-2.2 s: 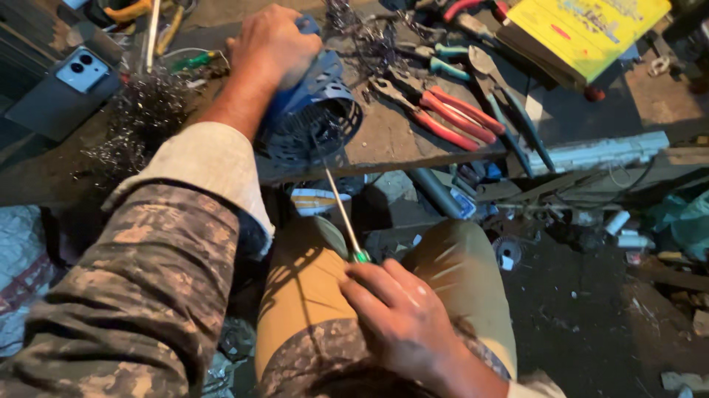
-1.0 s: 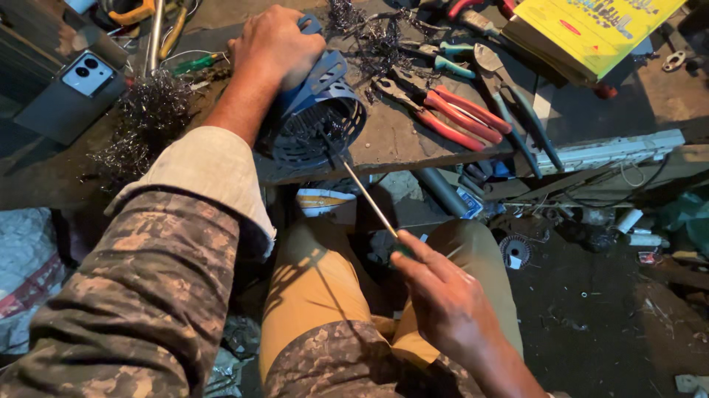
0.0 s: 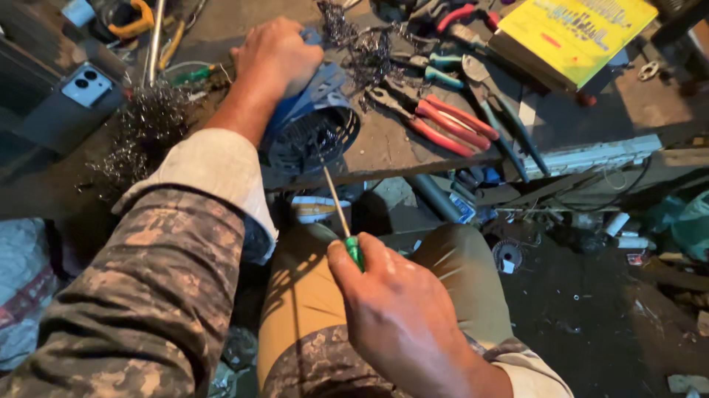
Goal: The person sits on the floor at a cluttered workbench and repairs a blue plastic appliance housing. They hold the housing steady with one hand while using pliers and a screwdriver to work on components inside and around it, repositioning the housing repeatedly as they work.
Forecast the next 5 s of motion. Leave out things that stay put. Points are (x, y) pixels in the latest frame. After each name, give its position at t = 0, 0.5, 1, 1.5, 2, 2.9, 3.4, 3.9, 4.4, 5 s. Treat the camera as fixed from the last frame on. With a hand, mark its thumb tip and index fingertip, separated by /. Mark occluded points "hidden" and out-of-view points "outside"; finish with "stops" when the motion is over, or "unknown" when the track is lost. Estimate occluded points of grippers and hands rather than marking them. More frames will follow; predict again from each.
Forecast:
blue cylindrical vented motor housing: (311, 111) (310, 111) (303, 110) (270, 106) (278, 106) (278, 115) (278, 114) (274, 117) (275, 109) (279, 109)
long green-handled screwdriver: (342, 218) (372, 235) (375, 245) (368, 230) (360, 229) (325, 227) (312, 220) (386, 224) (399, 164) (380, 182)
left hand: (310, 51)/(307, 42) (310, 57)/(305, 48) (296, 64)/(294, 39) (239, 75)/(215, 36) (281, 77)/(250, 33) (299, 87)/(274, 46) (301, 94)/(276, 47) (302, 136)/(303, 80) (277, 62)/(241, 45) (293, 55)/(250, 45)
right hand: (361, 292)/(346, 251) (399, 306)/(384, 280) (404, 320)/(389, 294) (406, 299)/(389, 257) (392, 283)/(390, 244) (342, 284)/(341, 239) (325, 282)/(315, 232) (413, 292)/(404, 258) (412, 246)/(421, 209) (378, 231)/(374, 228)

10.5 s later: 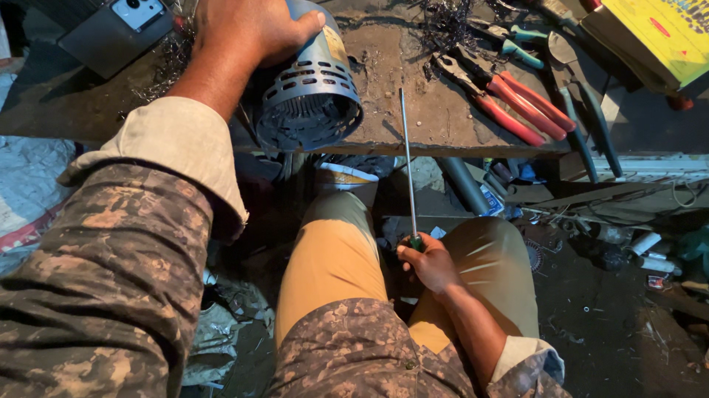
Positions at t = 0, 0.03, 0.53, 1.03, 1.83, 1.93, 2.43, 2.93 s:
blue cylindrical vented motor housing: hidden hidden hidden (333, 67) (380, 64) (384, 65) (350, 85) (354, 70)
long green-handled screwdriver: (410, 182) (410, 182) (408, 184) (410, 179) (435, 161) (437, 162) (479, 126) hidden
right hand: (389, 240)/(391, 241) (389, 240)/(391, 241) (388, 239)/(390, 240) (399, 228)/(400, 237) (412, 213)/(417, 224) (416, 213)/(422, 229) (455, 186)/(456, 198) (350, 141)/outside

